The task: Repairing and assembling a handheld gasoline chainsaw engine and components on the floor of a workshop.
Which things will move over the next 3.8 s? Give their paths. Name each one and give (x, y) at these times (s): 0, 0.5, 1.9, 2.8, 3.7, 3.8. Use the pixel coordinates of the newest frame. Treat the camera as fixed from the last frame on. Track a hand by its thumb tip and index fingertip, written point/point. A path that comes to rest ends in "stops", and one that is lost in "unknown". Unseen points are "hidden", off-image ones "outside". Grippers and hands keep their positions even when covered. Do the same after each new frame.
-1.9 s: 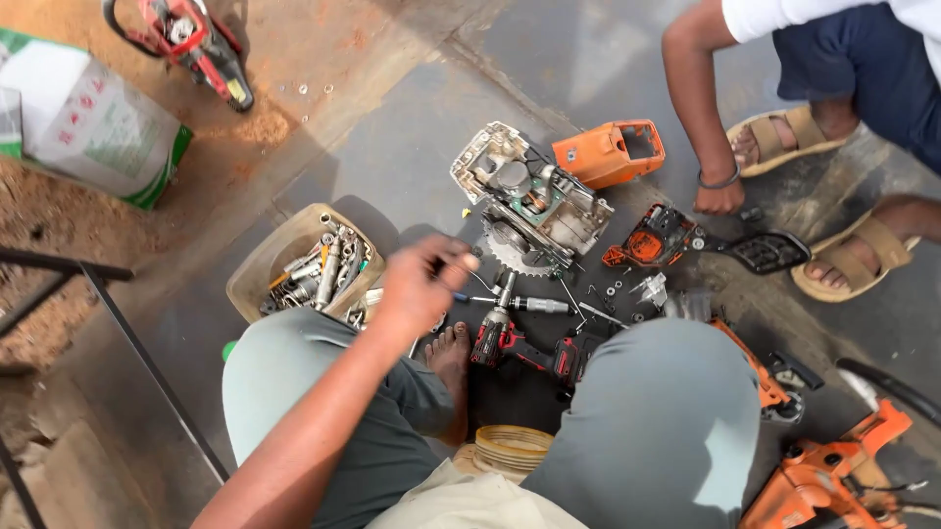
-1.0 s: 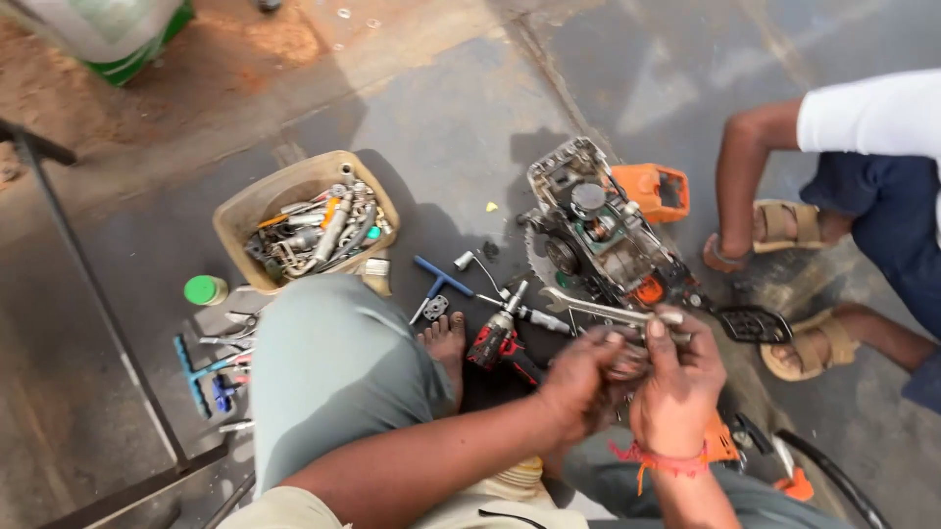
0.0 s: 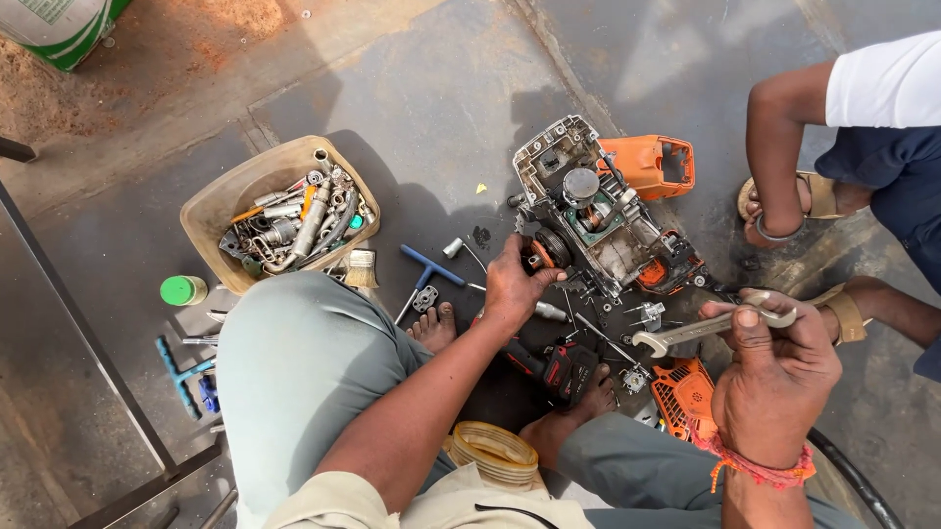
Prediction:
steel open-end wrench: (713, 326) (682, 324) (586, 274) (574, 272) (574, 286) (575, 285)
left hand: (567, 275)/(531, 247) (567, 275)/(536, 244) (547, 264)/(543, 255) (551, 253)/(537, 235) (528, 201)/(548, 217) (528, 202)/(550, 216)
right hand: (750, 309)/(755, 306) (712, 312)/(718, 300) (624, 287)/(636, 275) (595, 303)/(601, 300) (582, 303)/(595, 313) (582, 302)/(596, 311)

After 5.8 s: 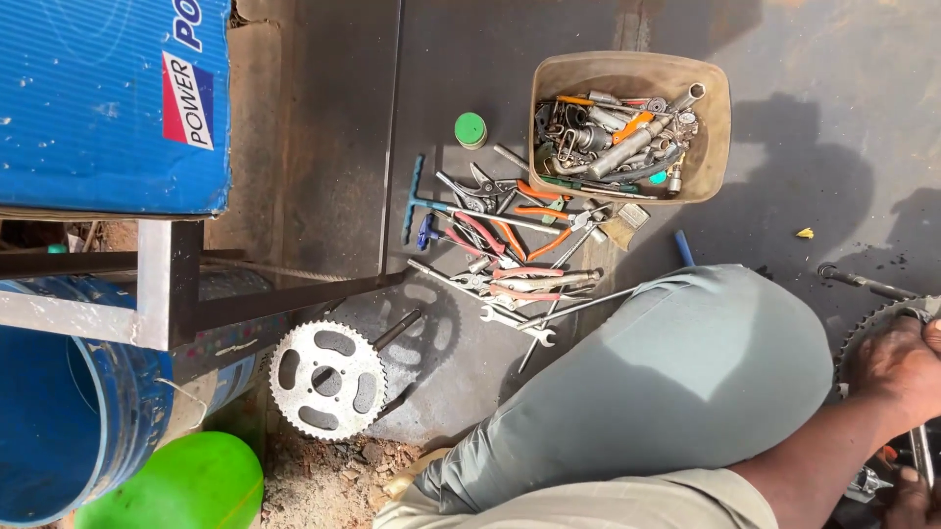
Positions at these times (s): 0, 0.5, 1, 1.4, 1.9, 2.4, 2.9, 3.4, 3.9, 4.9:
steel open-end wrench: (920, 448) (916, 454) (910, 455) (893, 453) (897, 452) (863, 460) (843, 430) (853, 436) (843, 439) (864, 441)
chainsaw engine body: hidden hidden outside outside outside outside outside outside outside (934, 357)
black clutch drum: hidden hidden hidden hidden hidden hidden (874, 355) (883, 360) (876, 369) (855, 353)
steel tubular socket: hidden hidden hidden hidden hidden hidden hidden hidden outside (855, 501)
left hand: (932, 321)/(910, 336) (921, 326)/(912, 332) (923, 330)/(908, 332) (915, 331)/(898, 335) (923, 330)/(913, 347) (903, 324)/(889, 338) (901, 297)/(881, 307) (914, 298)/(900, 319) (903, 302)/(903, 330) (887, 293)/(874, 306)
right hand: (909, 460)/(909, 466) (908, 471)/(903, 478) (901, 469)/(898, 482) (882, 474)/(890, 484) (890, 471)/(899, 490) (693, 440)/(702, 427) (682, 416)/(685, 411) (675, 370)/(674, 369) outside (841, 498)/(851, 489)

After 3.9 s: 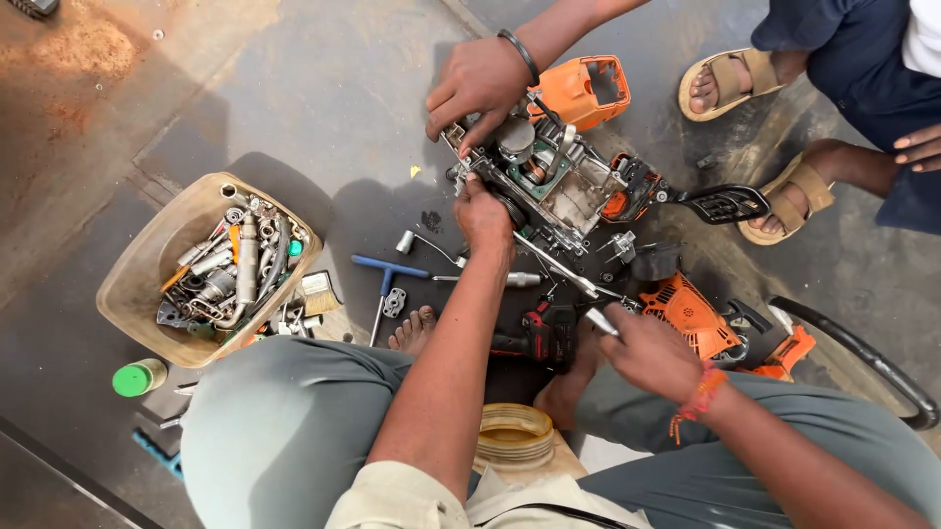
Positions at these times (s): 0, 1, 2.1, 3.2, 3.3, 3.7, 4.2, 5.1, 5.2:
steel open-end wrench: (553, 263) (537, 264) (529, 265) (530, 278) (529, 274) (528, 278) (527, 279) (521, 273) (521, 286)
chainsaw engine body: (538, 172) (524, 173) (508, 174) (505, 181) (504, 175) (504, 179) (499, 186) (494, 179) (493, 187)
black clutch drum: (513, 212) (499, 215) (493, 217) (491, 226) (488, 222) (489, 227) (486, 231) hidden hidden
steel tubular socket: (603, 323) (576, 297) (570, 299) (564, 307) (565, 301) (564, 307) (563, 308) (560, 302) (558, 311)
left hand: (469, 172)/(495, 179) (456, 178)/(475, 182) (453, 179)/(473, 186) (450, 185)/(472, 185) (449, 187)/(471, 188) (447, 185)/(469, 191) stops
right hand: (597, 338)/(603, 321) (565, 308)/(571, 292) (557, 309)/(569, 296) (548, 310)/(570, 316) (548, 310)/(569, 315) (552, 312)/(567, 314) (550, 313)/(567, 318) (545, 310)/(564, 312) (546, 310)/(564, 310)

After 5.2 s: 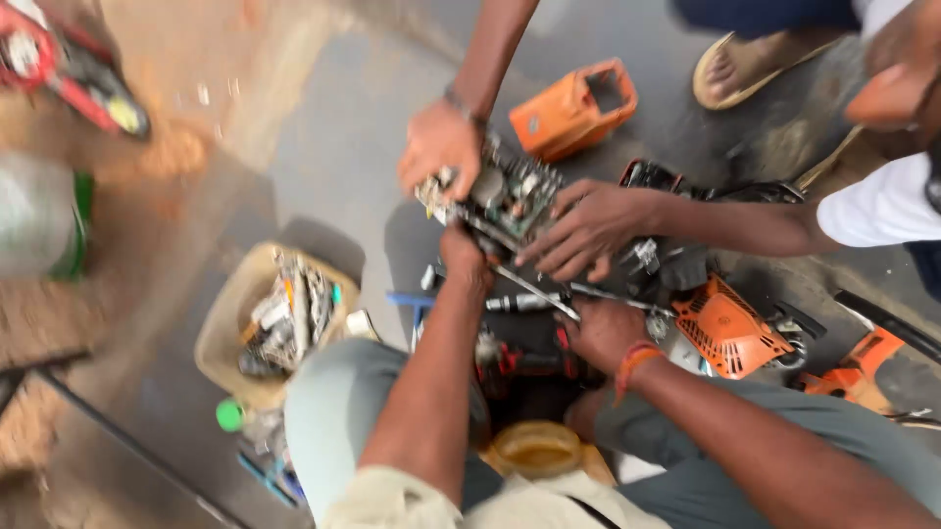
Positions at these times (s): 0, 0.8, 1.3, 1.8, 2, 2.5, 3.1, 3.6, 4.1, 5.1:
steel open-end wrench: (535, 292) (548, 296) (556, 296) (565, 295) (565, 293) (563, 295) (561, 296) (562, 296) (565, 286) (563, 285)
chainsaw engine body: (507, 198) (521, 203) (524, 204) (536, 212) (535, 209) (534, 206) (535, 207) (533, 206) stops
steel tubular socket: (573, 316) (582, 324) (591, 324) (601, 319) (602, 317) (603, 320) (595, 323) (597, 321) (602, 308) (602, 303)
left hand: (458, 204)/(484, 200) (477, 209)/(499, 198) (477, 207)/(498, 195) (488, 216)/(507, 213) (489, 213)/(509, 210) (487, 214)/(508, 212) (491, 214)/(512, 213) (479, 209)/(507, 209) (474, 212)/(500, 208) (480, 217)/(504, 216)
right hand: (560, 315)/(581, 313) (560, 323)/(588, 327) (564, 329)/(593, 330) (581, 320)/(602, 321) (580, 318)/(605, 323) (581, 319)/(600, 321) (576, 322)/(595, 324) (574, 319)/(594, 321) (583, 313)/(600, 314) (572, 309)/(604, 319)

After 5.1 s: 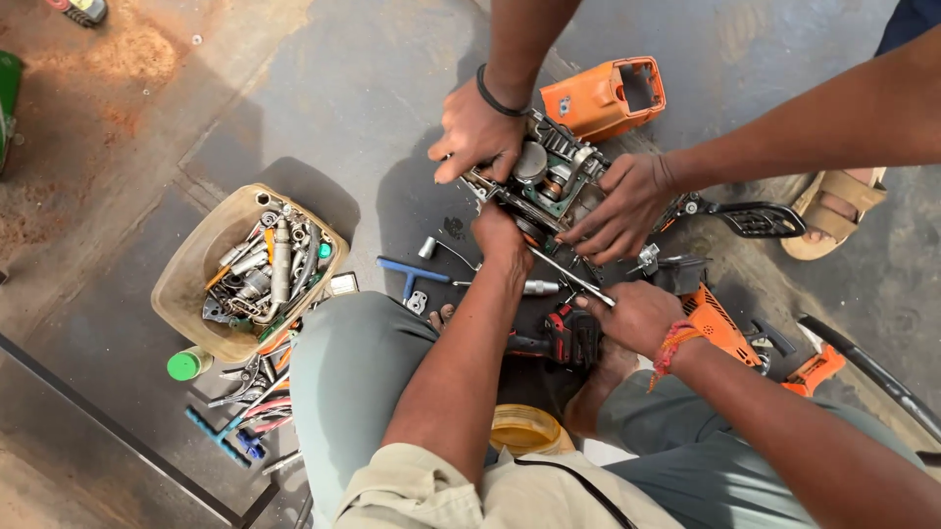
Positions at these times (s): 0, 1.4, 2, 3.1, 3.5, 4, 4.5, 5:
steel open-end wrench: (570, 276) (563, 292) (562, 285) (564, 285) (548, 276) (560, 290) (558, 287) (553, 281)
chainsaw engine body: (544, 179) (542, 189) (539, 179) (542, 187) (535, 193) (535, 216) stops
black clutch drum: (532, 229) (523, 240) (521, 232) (525, 240) (525, 246) (525, 253) (520, 248) (519, 247)
steel tubular socket: (607, 301) (597, 323) (599, 314) (600, 312) (594, 315) (588, 320) (589, 322) (576, 316)
left hand: (489, 187)/(514, 189) (488, 196)/(512, 195) (483, 199)/(510, 195) (488, 203)/(512, 198) (491, 207)/(512, 201) (470, 200)/(513, 205) (494, 228)/(516, 258) (492, 225)/(514, 255)
right hand: (578, 303)/(604, 317) (571, 316)/(591, 325) (573, 316)/(588, 316) (572, 305)/(581, 303) (551, 294)/(548, 283) (567, 310)/(574, 305) stops

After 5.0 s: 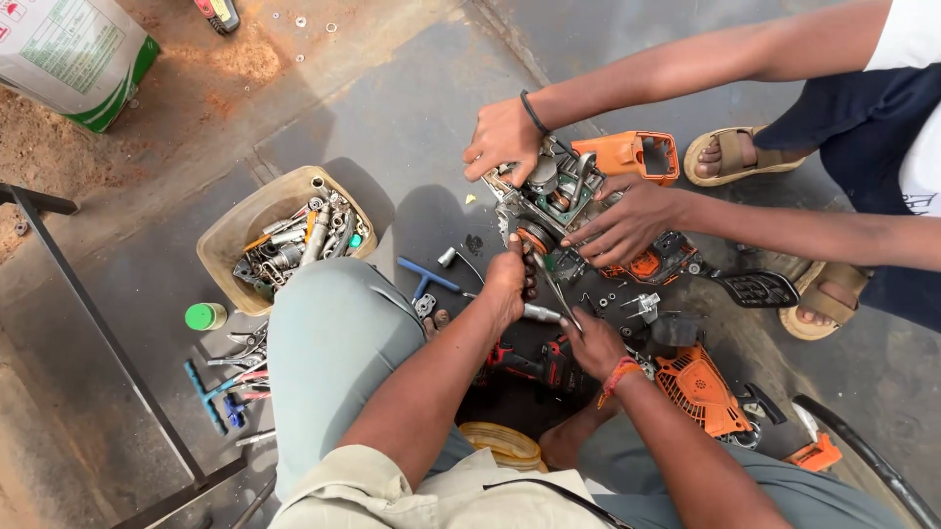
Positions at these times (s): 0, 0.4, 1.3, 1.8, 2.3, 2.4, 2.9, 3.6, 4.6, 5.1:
steel open-end wrench: (559, 294) (596, 306) (582, 290) stops
chainsaw engine body: (556, 191) (555, 193) (576, 197) stops
round orange clutch piece: (532, 241) (532, 242) (530, 244) (533, 274) (473, 257) (458, 261) stops
black clutch drum: (538, 232) (538, 234) (549, 231) (549, 231) (549, 231) (549, 231) (541, 237) (542, 234) (536, 259) (535, 275)
steel tubular socket: (576, 325) (595, 331) (637, 345) stops
left hand: (513, 235)/(528, 262) (518, 237)/(535, 262) (525, 237)/(533, 250) (531, 268)/(527, 275) (494, 237)/(483, 251) (495, 223)/(491, 236) (510, 215)/(533, 240) (508, 207)/(543, 231) (534, 229)/(545, 235) (538, 245)/(545, 248)
right hand: (564, 326)/(570, 323) (608, 325)/(611, 329) (527, 320)/(531, 304) (556, 300)/(562, 287) (527, 310)/(543, 281) (498, 328)/(505, 321) (525, 374)/(524, 346) (552, 387)/(548, 343) (554, 379)/(549, 336) (563, 365)/(562, 327)

